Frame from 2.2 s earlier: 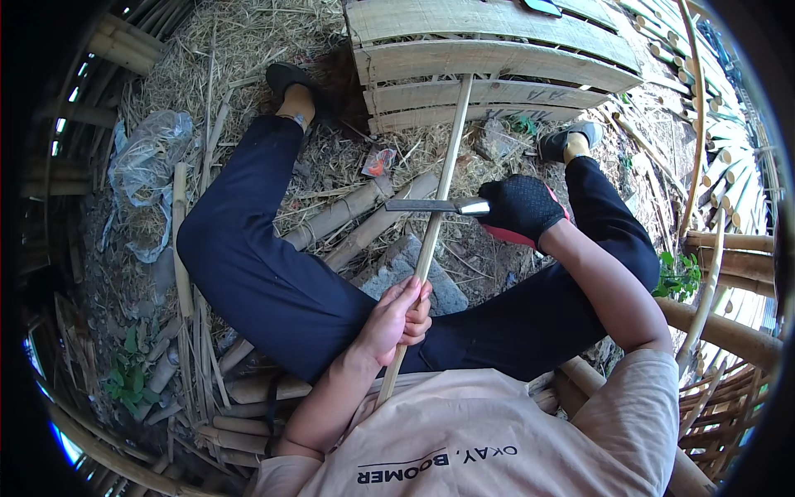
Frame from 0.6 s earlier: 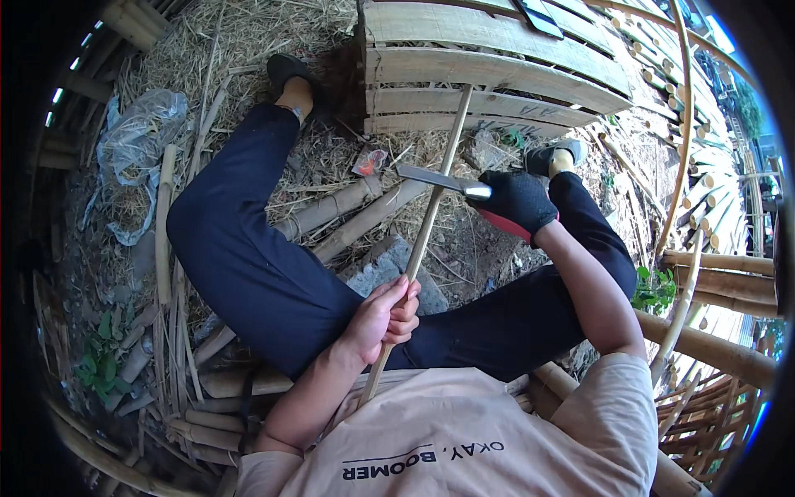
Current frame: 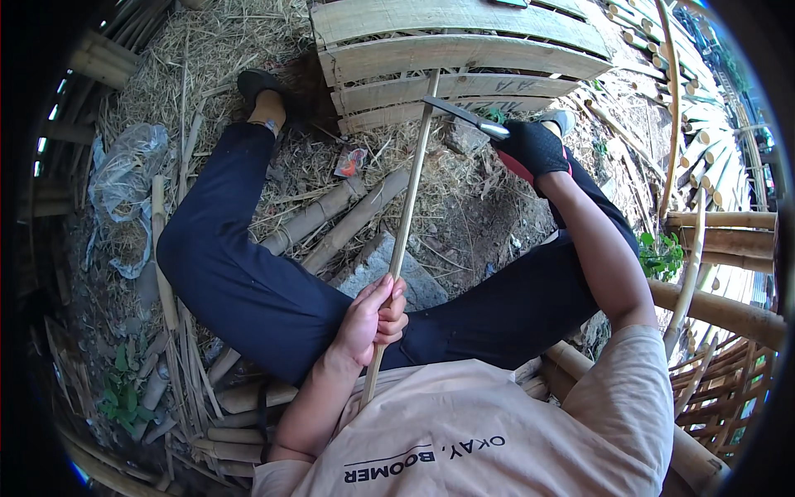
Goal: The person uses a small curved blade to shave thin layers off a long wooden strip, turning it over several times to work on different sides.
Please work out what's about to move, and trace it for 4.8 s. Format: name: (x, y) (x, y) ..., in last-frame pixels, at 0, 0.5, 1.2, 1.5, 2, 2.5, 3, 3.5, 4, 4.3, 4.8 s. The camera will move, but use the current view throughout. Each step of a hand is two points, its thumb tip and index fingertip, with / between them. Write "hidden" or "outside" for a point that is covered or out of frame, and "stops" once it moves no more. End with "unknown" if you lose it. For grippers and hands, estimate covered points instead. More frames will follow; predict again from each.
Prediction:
metal knife with shiny collar: (476, 121) (424, 228) (447, 188) (430, 226) (460, 161) (431, 202) (436, 202) (442, 184) (441, 210) (434, 227) (453, 185)
right hand: (495, 144)/(502, 139) (456, 236)/(462, 226) (472, 203)/(478, 189) (469, 230)/(471, 219) (491, 179)/(494, 174) (473, 208)/(473, 200) (469, 210)/(473, 198) (477, 197)/(479, 190) (469, 218)/(471, 202) (466, 227)/(466, 215) (480, 198)/(483, 183)

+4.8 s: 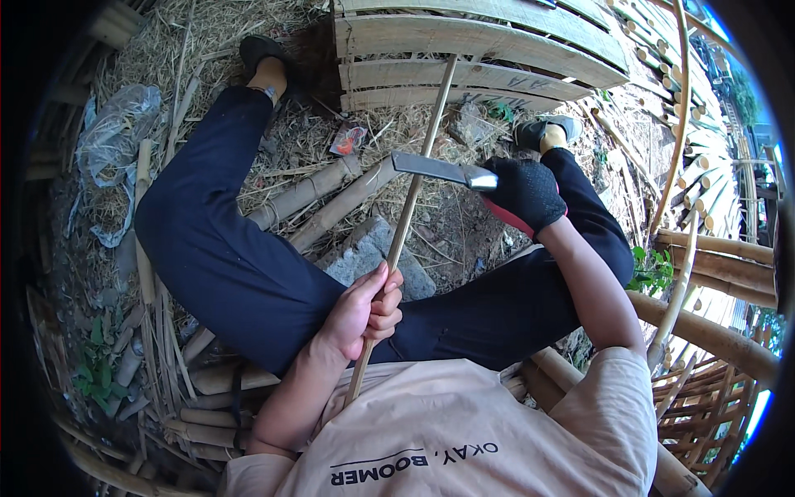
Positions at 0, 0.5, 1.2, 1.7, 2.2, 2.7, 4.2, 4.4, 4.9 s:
long thin bamboo strip: (402, 229) (399, 225) (402, 224) (403, 226) (396, 234) (407, 228) (393, 222) (388, 220) (385, 223)
metal knife with shiny collar: (455, 174) (426, 214) (426, 204) (476, 142) (421, 218) (470, 137) (423, 171) (435, 144) (412, 193)
left hand: (381, 261)/(386, 289) (382, 259)/(384, 289) (387, 257)/(394, 284) (387, 260)/(391, 289) (377, 262)/(378, 291) (383, 268)/(381, 291) (370, 264)/(372, 288) stops
right hand: (482, 191)/(486, 176) (467, 218)/(466, 209) (463, 219)/(470, 211) (501, 160)/(505, 157) (459, 225)/(460, 213) (494, 161)/(500, 155) (466, 188)/(467, 181) (477, 163)/(477, 161) (457, 200)/(459, 193)

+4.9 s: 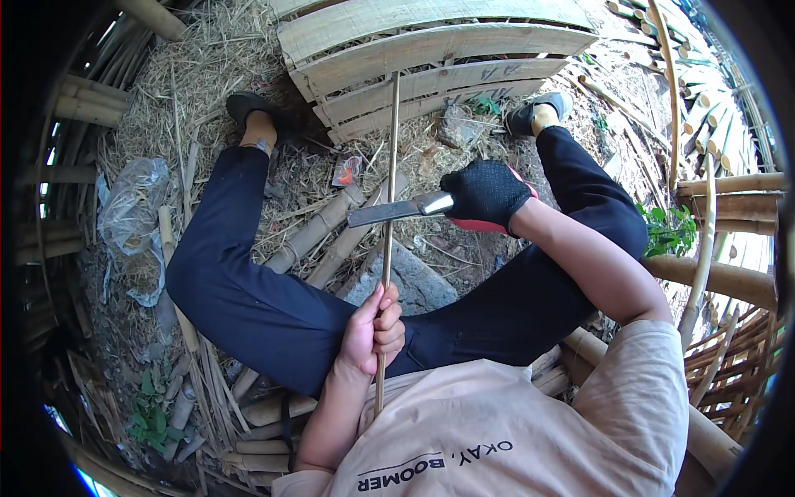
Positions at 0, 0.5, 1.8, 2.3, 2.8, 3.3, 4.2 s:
long thin bamboo strip: (388, 244) (384, 243) (390, 246) (380, 244) (355, 222) (374, 218) (370, 244)
metal knife with shiny collar: (411, 209) (451, 133) (415, 234) (424, 165) (393, 171) (398, 178) (401, 202)
left hand: (376, 283)/(381, 305) (375, 281)/(378, 302) (383, 271)/(394, 285) (372, 268)/(381, 286) (341, 239)/(348, 257) (361, 245)/(368, 259) (361, 263)/(375, 264)
right hand: (454, 206)/(457, 199) (479, 157)/(484, 149) (456, 230)/(457, 224) (455, 178)/(466, 171) (437, 184)/(448, 180) (444, 186)/(448, 178) (438, 211)/(446, 193)

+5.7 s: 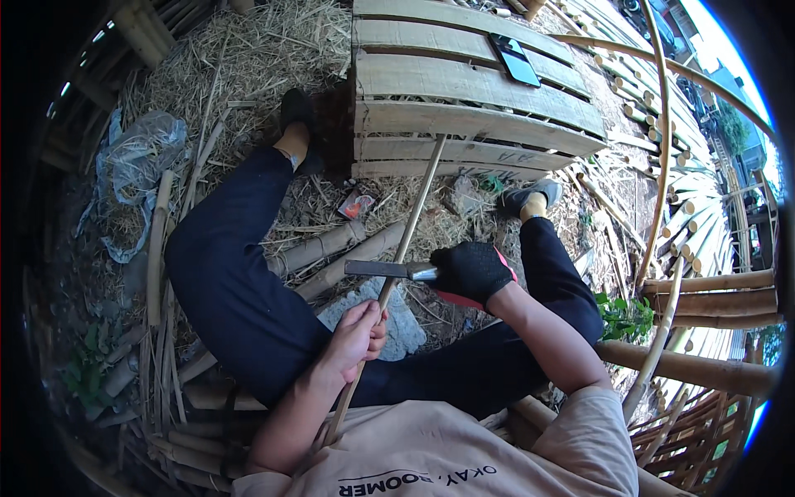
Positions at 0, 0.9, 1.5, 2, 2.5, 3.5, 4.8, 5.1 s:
long thin bamboo strip: (389, 286) (373, 279) (377, 282) (381, 282) (382, 281) (384, 279) (374, 283) (376, 282)
metal knife with shiny collar: (402, 271) (424, 216) (409, 236) (436, 226) (429, 220) (435, 218) (456, 199) (395, 265)
left hand: (376, 301)/(383, 315) (359, 304)/(366, 317) (364, 306)/(369, 320) (367, 306)/(374, 320) unknown
right hand: (429, 279)/(439, 268) (457, 231)/(457, 230) (437, 253)/(442, 248) (448, 252)/(457, 243) (457, 243)/(456, 239) (463, 236)/(462, 232) (464, 226)/(470, 222) (420, 279)/(427, 269)

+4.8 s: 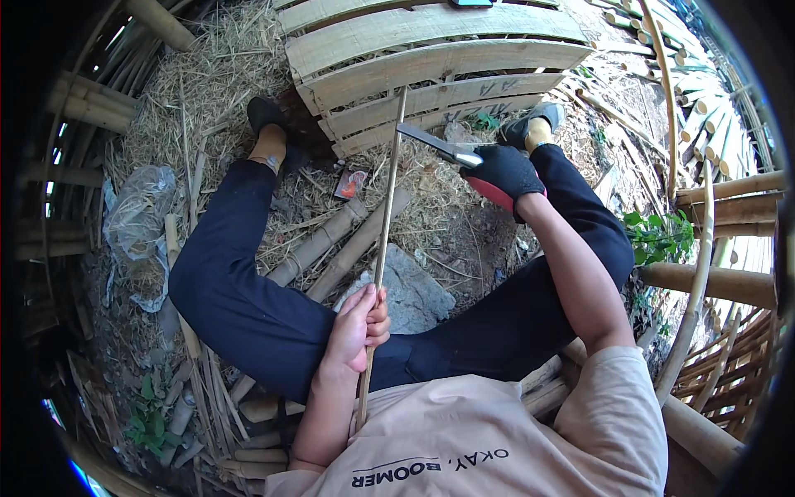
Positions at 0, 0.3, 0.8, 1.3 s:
metal knife with shiny collar: (448, 148) (401, 233) (449, 149) (403, 227)
right hand: (465, 173)/(472, 168) (430, 242)/(436, 229) (468, 171)/(475, 165) (433, 234)/(439, 221)

